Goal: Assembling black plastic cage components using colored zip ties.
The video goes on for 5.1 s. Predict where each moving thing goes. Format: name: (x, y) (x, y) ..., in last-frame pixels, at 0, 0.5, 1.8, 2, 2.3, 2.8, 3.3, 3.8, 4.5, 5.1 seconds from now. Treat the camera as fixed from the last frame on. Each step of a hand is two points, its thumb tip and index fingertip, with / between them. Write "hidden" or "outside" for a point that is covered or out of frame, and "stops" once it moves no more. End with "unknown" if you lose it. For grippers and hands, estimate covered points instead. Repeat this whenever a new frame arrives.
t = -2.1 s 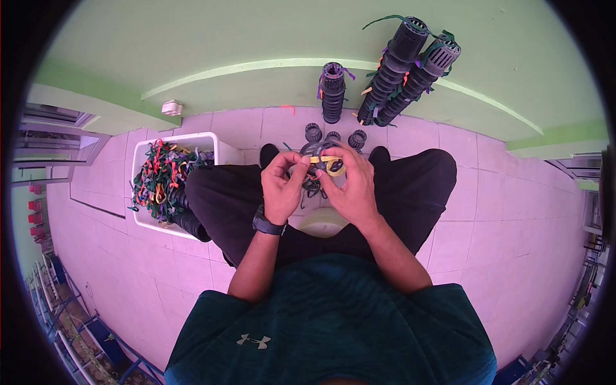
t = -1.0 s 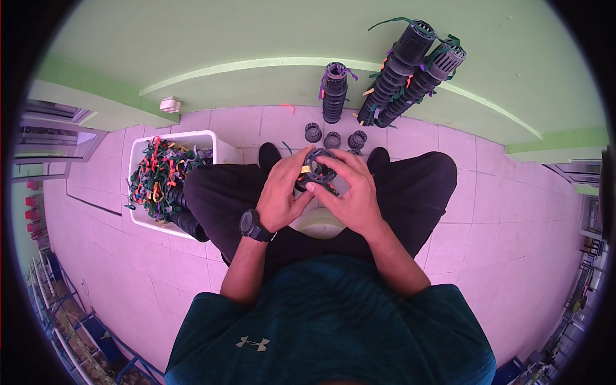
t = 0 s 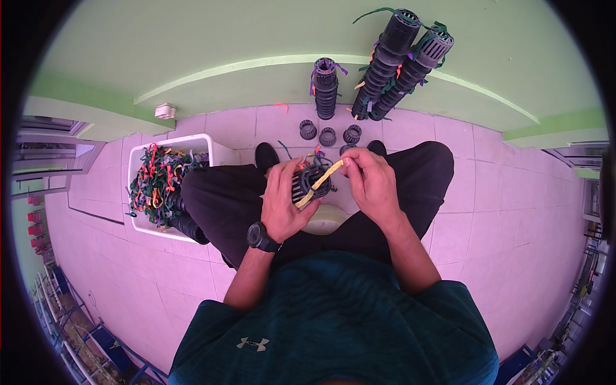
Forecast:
black slotted plastic cage: (310, 181) (313, 173) (337, 181) (334, 183) (330, 179) (326, 178) (330, 178) (331, 174) (327, 174) (317, 171)
yellow fabric strip: (321, 180) (326, 169) (363, 177) (355, 174) (355, 171) (348, 164) (349, 165) (355, 164) (338, 175) (335, 173)
left hand: (316, 198)/(302, 163) (333, 193)/(302, 157) (342, 198)/(328, 163) (341, 200)/(326, 165) (338, 196)/(323, 162) (337, 193)/(320, 160) (335, 193)/(320, 160) (337, 190)/(321, 158) (333, 191)/(318, 158) (327, 190)/(321, 159)
right hand: (346, 162)/(346, 156) (344, 154)/(344, 140) (376, 146)/(360, 158) (368, 154)/(355, 149) (356, 162)/(344, 158) (353, 160)/(337, 147) (353, 161)/(342, 151) (362, 154)/(361, 150) (342, 174)/(336, 166) (337, 173)/(337, 168)

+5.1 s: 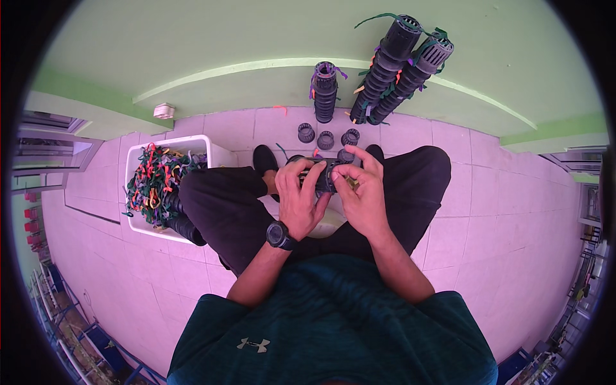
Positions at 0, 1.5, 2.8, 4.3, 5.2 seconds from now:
black slotted plastic cage: (316, 174) (315, 138) (325, 69) stops
yellow fabric strip: (333, 176) (304, 147) (319, 64) stops
black slotted plastic cage: (325, 141) hidden (327, 141) (261, 143) (293, 170)
lavender fabric strip: hidden hidden hidden (304, 119) (334, 153)
left hand: (326, 193)/(321, 163) (285, 149)/(287, 149) (275, 145)/(274, 146) (259, 160)/(259, 133) (280, 182)/(291, 155)
right hand: (336, 177)/(336, 171) (316, 158)/(324, 135) (327, 151)/(331, 135) (301, 119)/(298, 117) (333, 154)/(326, 146)

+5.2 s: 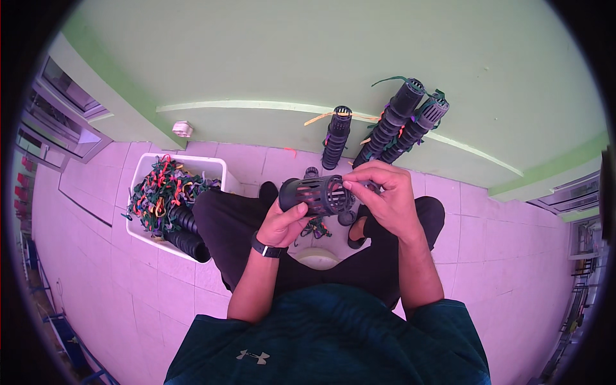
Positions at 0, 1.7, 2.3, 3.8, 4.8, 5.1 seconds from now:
black slotted plastic cage: (316, 195) (315, 201) (316, 193) (310, 194) (316, 186) (339, 173)
lavender fabric strip: (352, 184) (338, 201) (324, 206) (350, 182) (352, 180) (352, 186)
left hand: (303, 205)/(312, 184) (299, 202)/(314, 188) (316, 196)/(322, 192) (298, 192)/(306, 185) (304, 190)/(303, 176) (313, 195)/(304, 183)
right hand: (352, 185)/(346, 178) (345, 210)/(346, 191) (335, 209)/(331, 202) (334, 197)/(327, 200) (329, 209)/(325, 204) (330, 201)/(334, 190)

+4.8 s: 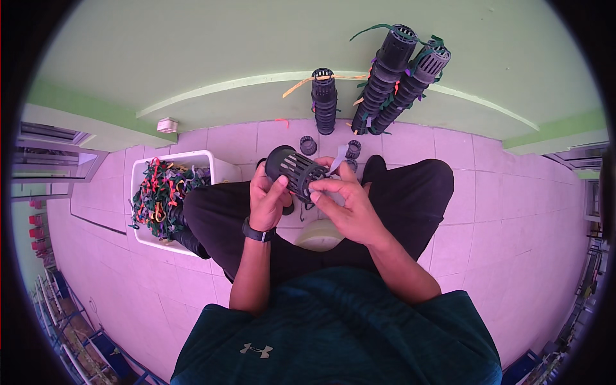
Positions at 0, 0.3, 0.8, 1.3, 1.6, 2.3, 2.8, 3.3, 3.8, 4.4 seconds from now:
black slotted plastic cage: (296, 172) (323, 152) (331, 136) (332, 82) (325, 66) (321, 80) stops
lavender fabric strip: (338, 159) (340, 165) (339, 155) (296, 89) (294, 66) (305, 77) stops
black slotted plastic cage: (352, 149) (352, 149) (352, 149) (352, 149) (352, 149) (356, 152) (288, 166) (272, 167) (288, 208) (273, 210)
small tangle of colored strips: (308, 204) (308, 204) (308, 204) (308, 204) (308, 204) (308, 204) (308, 204) (292, 172) (243, 159) (285, 223)
left hand: (285, 177)/(284, 159) (298, 180)/(285, 169) (303, 164)/(299, 162) (246, 112)/(253, 112) (264, 80)/(267, 82) (315, 178)/(312, 178) (283, 156)/(283, 161) (262, 163)/(264, 166) (297, 172)/(287, 168) (269, 172)/(273, 173)
right hand: (313, 198)/(309, 192) (318, 185)/(320, 172) (313, 171)/(314, 155) (324, 97)/(351, 71) (323, 69)/(346, 56) (353, 155)/(365, 142) (314, 162)/(318, 162) (324, 190)/(329, 188) (321, 167)/(323, 158) (339, 169)/(337, 163)

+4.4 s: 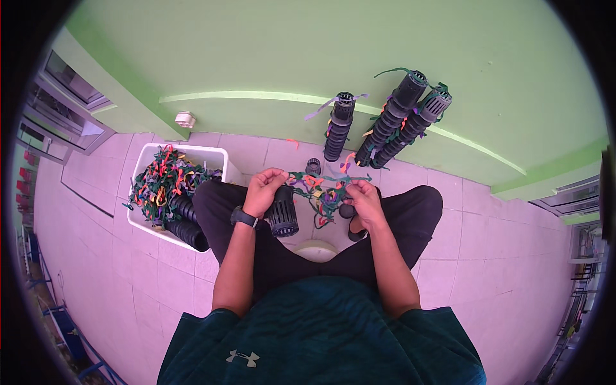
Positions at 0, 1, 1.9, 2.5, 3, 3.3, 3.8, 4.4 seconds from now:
black slotted plastic cage: (281, 212) (306, 234) (313, 194) (303, 183) (308, 186) (313, 191) (318, 188) (321, 193)
dark green fabric strip: (335, 179) (339, 170) (340, 177) (349, 171) (357, 178) (361, 185) (364, 188) (355, 187)
small tangle of colored strips: (322, 193) (332, 207) stops
left hand: (286, 176)/(288, 178) (320, 202)/(321, 204) (289, 185)/(306, 176) (285, 191)/(296, 170) (293, 194)/(302, 171) (299, 201)/(307, 176) (305, 197)/(316, 176) (314, 209)/(323, 185)
right hand: (346, 186)/(344, 181) (350, 148)/(338, 144) (332, 171)/(331, 165) (342, 167)/(338, 164) (345, 176)/(343, 171) (349, 186)/(348, 183) (352, 182)/(352, 175) (347, 191)/(352, 175)

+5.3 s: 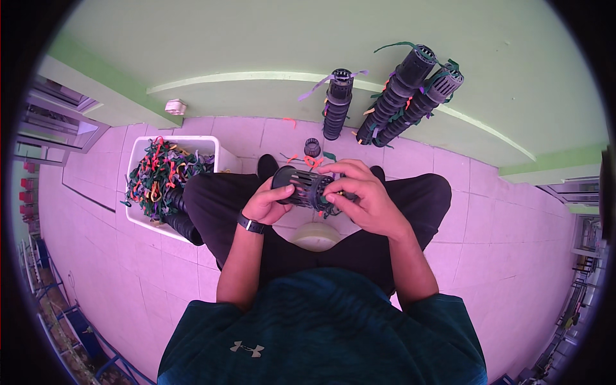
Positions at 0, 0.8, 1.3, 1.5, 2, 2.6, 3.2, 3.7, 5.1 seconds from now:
black slotted plastic cage: (304, 189) (305, 185) (302, 181) (301, 181) (304, 181) (304, 182) (306, 181) (330, 162) (344, 83)
dark green fabric strip: (345, 194) (343, 186) (336, 191) (332, 189) (332, 194) (328, 196) (325, 199) (325, 184) (342, 78)
small tangle of colored strips: (327, 209) (327, 209) (327, 209) (327, 209) (327, 209) hidden hidden hidden (319, 194)
left hand: (290, 190)/(303, 178) (288, 180)/(300, 173) (287, 177)/(299, 169) (286, 179)/(295, 172) (291, 179)/(300, 162) (288, 177)/(299, 161) (293, 177)/(296, 166) (312, 185)/(305, 180) (263, 156)/(262, 154)
right hand: (332, 199)/(332, 195) (332, 186)/(328, 183) (324, 183)/(322, 182) (322, 182)/(315, 185) (321, 192)/(316, 193) (315, 193)/(312, 189) (308, 202)/(311, 193) (316, 189)/(321, 178) (320, 194)/(321, 189)

